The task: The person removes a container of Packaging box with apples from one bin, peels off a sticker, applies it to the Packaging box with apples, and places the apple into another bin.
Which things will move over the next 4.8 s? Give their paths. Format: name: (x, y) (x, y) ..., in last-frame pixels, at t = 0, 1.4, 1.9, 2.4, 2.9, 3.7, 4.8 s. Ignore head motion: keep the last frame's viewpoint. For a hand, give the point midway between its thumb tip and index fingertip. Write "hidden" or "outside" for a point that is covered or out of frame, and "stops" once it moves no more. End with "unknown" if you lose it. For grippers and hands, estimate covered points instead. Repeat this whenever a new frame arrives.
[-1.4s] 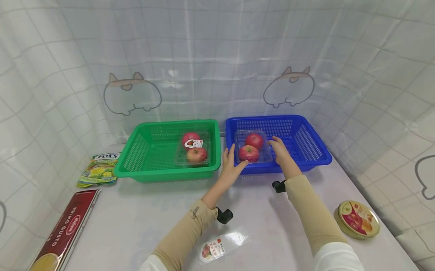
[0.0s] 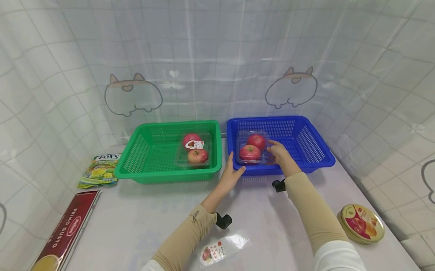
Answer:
clear plastic box with two apples: (254, 148) (248, 137) (245, 141) (243, 144) (240, 152) (234, 156) (223, 182)
left hand: (232, 159) (225, 138) (219, 139) (213, 140) (207, 145) (201, 148) (187, 181)
right hand: (262, 144) (258, 137) (254, 142) (271, 132) (259, 135) (253, 148) (244, 173)

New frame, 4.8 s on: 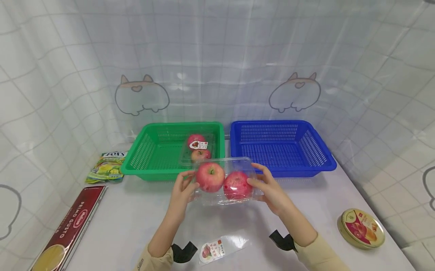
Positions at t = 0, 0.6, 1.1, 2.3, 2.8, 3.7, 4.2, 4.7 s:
clear plastic box with two apples: (224, 181) (226, 195) (227, 199) stops
white fruit label sticker: (212, 250) (212, 250) (212, 250) (212, 250) (212, 250) (214, 246) (215, 238) (218, 244)
left hand: (189, 179) (192, 194) (195, 197) (188, 205) (199, 237) (210, 249) (201, 232) (203, 237)
right hand: (245, 173) (245, 187) (244, 192) (247, 192) (236, 193) (204, 238) (207, 233) (209, 241)

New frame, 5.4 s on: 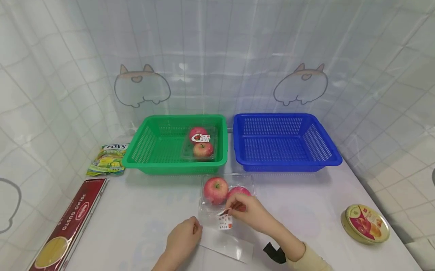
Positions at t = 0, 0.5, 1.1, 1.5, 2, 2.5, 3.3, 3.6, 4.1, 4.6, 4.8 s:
white fruit label sticker: (225, 220) (227, 191) (228, 190) (229, 190) (228, 192) (228, 192) (228, 191) (228, 191) (228, 196) (232, 193) (236, 188)
left hand: (194, 231) (212, 192) (219, 192) (220, 195) (220, 193) (218, 188) (205, 181) (203, 180) (203, 185) (200, 182) (197, 181)
right hand: (222, 213) (225, 184) (226, 184) (227, 187) (227, 187) (226, 192) (242, 183) (243, 185) (243, 188) (247, 180) (251, 172)

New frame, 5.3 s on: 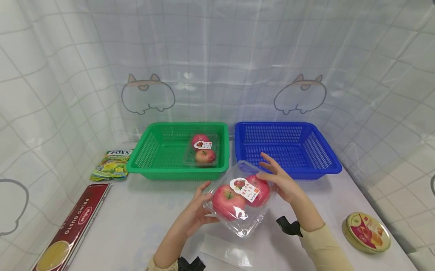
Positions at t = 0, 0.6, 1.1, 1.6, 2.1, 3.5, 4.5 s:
clear plastic box with two apples: (242, 197) (243, 198) (236, 189) (214, 173) (200, 164) (166, 145) (166, 152)
white fruit label sticker: (245, 189) (246, 188) (237, 180) (215, 163) (201, 156) (167, 137) (166, 146)
left hand: (205, 189) (214, 197) (205, 192) (186, 180) (172, 172) (123, 167) (124, 168)
right hand: (255, 165) (249, 159) (251, 151) (231, 169) (215, 167) (174, 147) (170, 153)

